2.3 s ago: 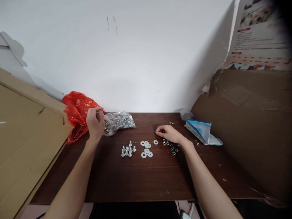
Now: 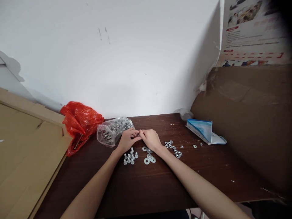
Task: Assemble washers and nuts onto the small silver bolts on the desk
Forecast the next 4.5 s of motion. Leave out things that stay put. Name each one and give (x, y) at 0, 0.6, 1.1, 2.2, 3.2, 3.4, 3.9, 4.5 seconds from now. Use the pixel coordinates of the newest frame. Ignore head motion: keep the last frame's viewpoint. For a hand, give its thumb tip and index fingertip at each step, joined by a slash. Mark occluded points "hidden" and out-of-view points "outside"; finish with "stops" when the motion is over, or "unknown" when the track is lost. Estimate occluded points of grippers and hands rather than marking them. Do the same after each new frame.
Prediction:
left hand: (141, 137)/(141, 135) (134, 128)/(136, 130) (134, 126)/(139, 130) (139, 132)/(141, 131) (135, 129)/(136, 127) (137, 130)/(138, 133) (140, 134)/(137, 126) (136, 131)/(136, 139)
right hand: (140, 131)/(142, 138) (141, 126)/(140, 134) stops

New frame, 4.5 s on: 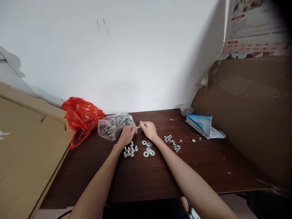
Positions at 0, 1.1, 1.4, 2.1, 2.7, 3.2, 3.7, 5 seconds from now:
left hand: (136, 126)/(136, 133) (138, 127)/(138, 132) (138, 126)/(139, 125) (136, 129)/(138, 126) (136, 127)/(136, 125) (135, 126)/(136, 125) (135, 123)/(134, 130) (136, 125)/(136, 127)
right hand: (141, 121)/(144, 130) (141, 121)/(143, 130) (139, 121)/(141, 129) (139, 124)/(138, 128) (137, 125)/(137, 127) stops

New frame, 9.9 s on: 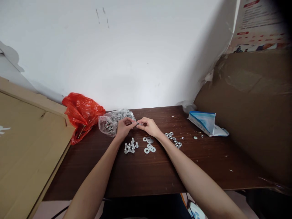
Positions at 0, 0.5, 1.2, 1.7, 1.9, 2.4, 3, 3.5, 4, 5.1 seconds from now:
small silver bolt: (139, 123) (139, 124) (140, 122) (140, 123) (140, 123) (139, 123) (139, 123) hidden hidden (151, 129)
flat silver washer: (139, 123) (138, 124) (139, 122) (139, 123) (139, 123) (138, 123) (138, 123) (141, 127) (144, 134) (143, 136)
left hand: (138, 123)/(134, 123) (138, 122)/(134, 123) (138, 123)/(137, 121) (139, 126)/(138, 122) (140, 126)/(139, 122) (140, 126)/(139, 121) (139, 125)/(137, 121) (140, 128)/(140, 123) (140, 128)/(141, 126) (137, 131)/(138, 132)
right hand: (137, 126)/(136, 124) (137, 125)/(136, 125) (139, 123)/(138, 123) (139, 124)/(138, 125) (139, 124)/(137, 124) (138, 125)/(136, 125) (140, 121)/(138, 122) (141, 125)/(143, 127) (143, 131)/(147, 135) (156, 129)/(149, 128)

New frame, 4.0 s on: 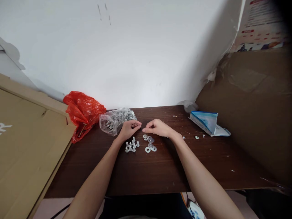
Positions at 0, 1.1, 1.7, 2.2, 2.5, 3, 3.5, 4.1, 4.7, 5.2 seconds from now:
small silver bolt: hidden (152, 128) (157, 128) (153, 133) (150, 134) (147, 133) (148, 130) (149, 127) (136, 138) (136, 139)
silver hex nut: hidden hidden hidden hidden hidden hidden hidden (137, 126) (132, 119) (132, 120)
flat silver washer: (145, 133) (144, 135) (144, 135) (146, 136) (147, 135) (146, 137) stops
flat silver washer: hidden (161, 135) (161, 135) (158, 140) (155, 144) stops
left hand: (141, 127)/(142, 125) (138, 130)/(139, 131) (140, 130)/(140, 130) (145, 133)/(144, 132) (145, 133)/(145, 132) (146, 134)/(146, 133) (141, 132)/(141, 132) (138, 128)/(139, 124) (133, 122)/(134, 116) (133, 123)/(135, 117)
right hand: (144, 130)/(148, 134) (157, 128)/(150, 127) (156, 126)/(156, 127) (151, 130)/(152, 132) (148, 132)/(149, 133) (145, 130)/(145, 131) (148, 129)/(147, 127) (150, 127)/(146, 126) (137, 137)/(136, 136) (137, 140)/(135, 139)

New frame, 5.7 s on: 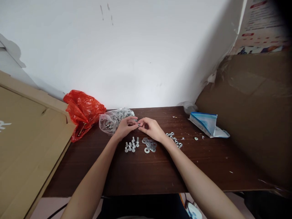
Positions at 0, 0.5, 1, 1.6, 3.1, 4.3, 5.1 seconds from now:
silver hex nut: (139, 125) (148, 125) (163, 135) (163, 135) hidden hidden hidden
left hand: (139, 126)/(139, 119) (141, 125)/(141, 126) (143, 132)/(144, 135) (144, 133)/(145, 135) (141, 127)/(140, 127) stops
right hand: (140, 128)/(138, 124) (148, 125)/(147, 126) (153, 122)/(156, 129) (151, 123)/(157, 132) (169, 141)/(165, 130) (166, 140)/(161, 136) (166, 140)/(161, 136)

